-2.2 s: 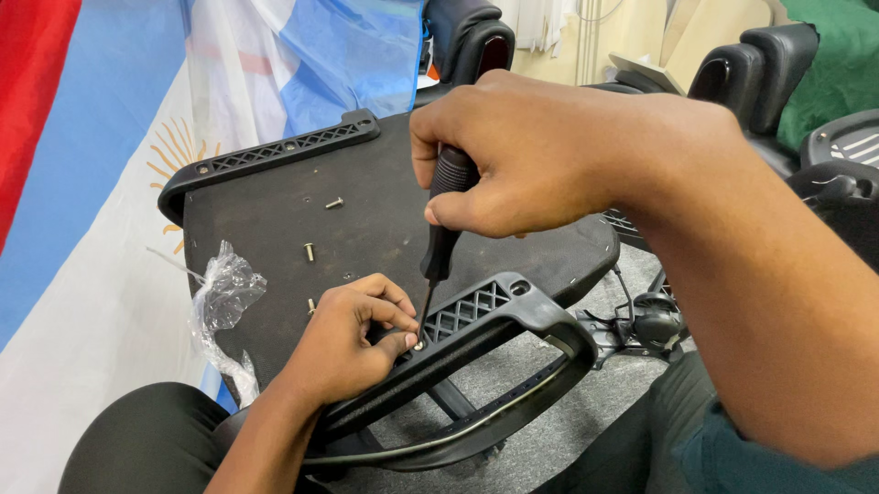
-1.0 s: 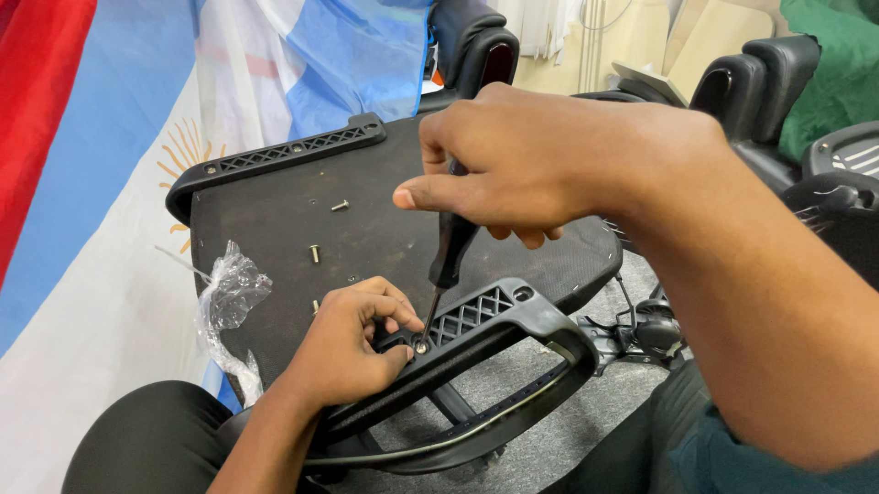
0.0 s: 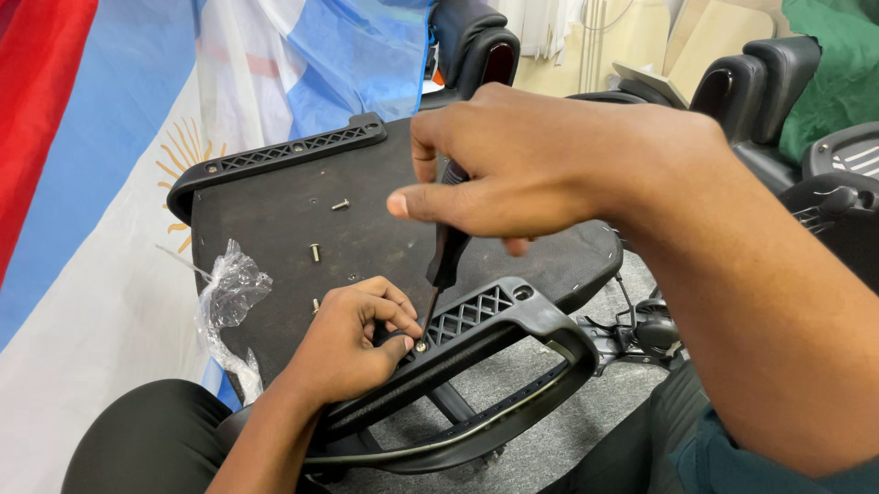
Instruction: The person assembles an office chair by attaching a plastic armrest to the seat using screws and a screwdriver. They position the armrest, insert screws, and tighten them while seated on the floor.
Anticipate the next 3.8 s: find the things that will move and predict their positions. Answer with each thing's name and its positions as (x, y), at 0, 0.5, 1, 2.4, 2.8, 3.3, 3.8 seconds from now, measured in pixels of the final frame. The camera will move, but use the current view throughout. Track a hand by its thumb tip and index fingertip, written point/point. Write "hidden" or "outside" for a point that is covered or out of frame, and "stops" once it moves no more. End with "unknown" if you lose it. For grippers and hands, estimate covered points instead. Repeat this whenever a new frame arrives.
black-handled screwdriver: (448, 251) (446, 253) (440, 255) (428, 256) (422, 255) (438, 255) (431, 255)
left hand: (406, 342)/(416, 338) (407, 346)/(413, 339) (413, 348)/(414, 342) (422, 351)/(416, 344) (417, 355)/(414, 350) stops
right hand: (426, 206)/(462, 189) (438, 211)/(461, 185) (414, 243)/(398, 185) (444, 232)/(424, 201) (404, 230)/(448, 206) (420, 234)/(445, 200) (403, 223)/(414, 188)

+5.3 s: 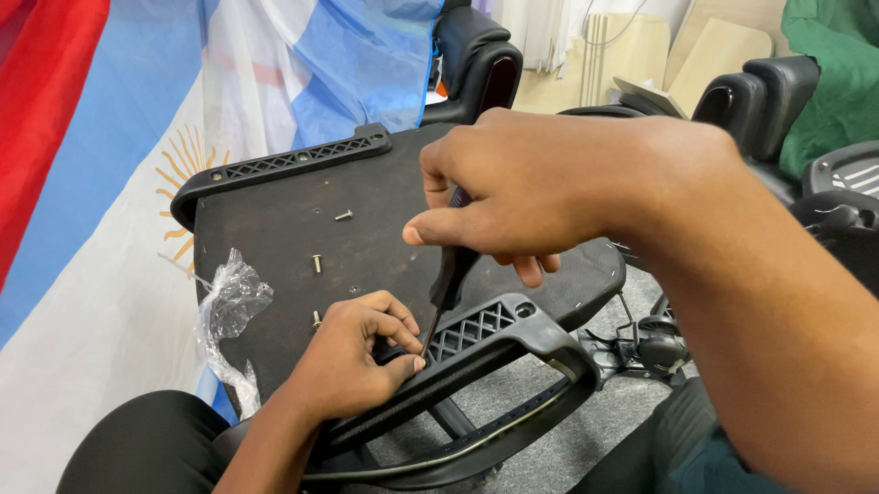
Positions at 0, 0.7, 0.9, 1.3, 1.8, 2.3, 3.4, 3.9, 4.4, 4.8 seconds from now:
black-handled screwdriver: (453, 272) (443, 274) (448, 278) (460, 275) (448, 279) (443, 286) (442, 278) (428, 279) (425, 274) (431, 281)
left hand: (418, 364)/(415, 357) (429, 394)/(405, 360) (429, 402)/(416, 341) (427, 394)/(414, 338) (429, 394)/(416, 340) (427, 393)/(416, 338) (429, 396)/(411, 361) (430, 394)/(406, 364) (428, 390)/(398, 362) (431, 393)/(416, 349)
right hand: (444, 234)/(478, 220) (444, 239)/(472, 224) (426, 274)/(429, 214) (455, 245)/(478, 217) (436, 243)/(476, 236) (429, 263)/(445, 207) (429, 246)/(460, 242) (431, 267)/(440, 235) (424, 257)/(421, 218) (423, 278)/(437, 250)

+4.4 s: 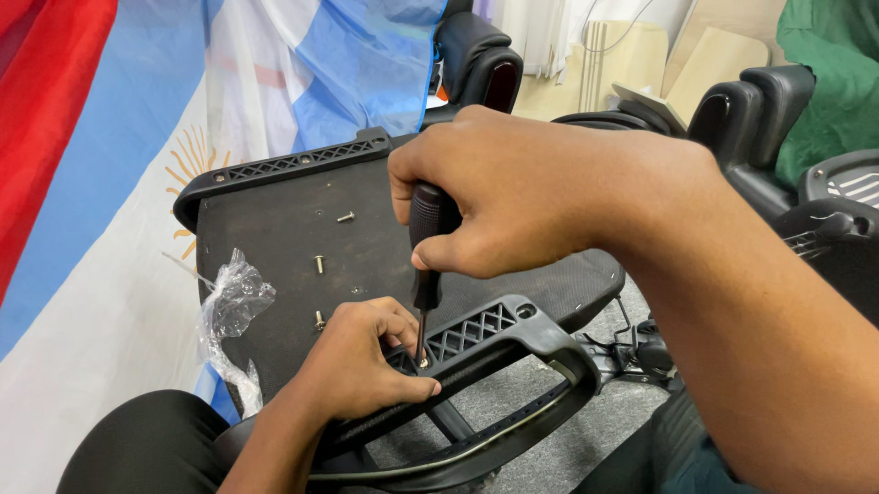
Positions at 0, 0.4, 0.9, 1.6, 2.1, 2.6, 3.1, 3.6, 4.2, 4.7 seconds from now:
black-handled screwdriver: (427, 273) (433, 280) (435, 276) (430, 279) (434, 277) (438, 275) (447, 278) (440, 279) (445, 282) (434, 282)
left hand: (428, 389)/(399, 361) (430, 391)/(416, 348) (429, 386)/(407, 354) (429, 390)/(412, 356) (429, 391)/(410, 356) (429, 389)/(413, 352) (432, 393)/(414, 354) (426, 395)/(409, 365) stops
right hand: (427, 256)/(424, 218) (426, 277)/(439, 250) (424, 256)/(439, 226) (414, 269)/(411, 231) (421, 259)/(411, 215) (430, 251)/(457, 215) (429, 223)/(491, 235) (439, 261)/(435, 230) (422, 260)/(469, 245) (416, 265)/(427, 233)

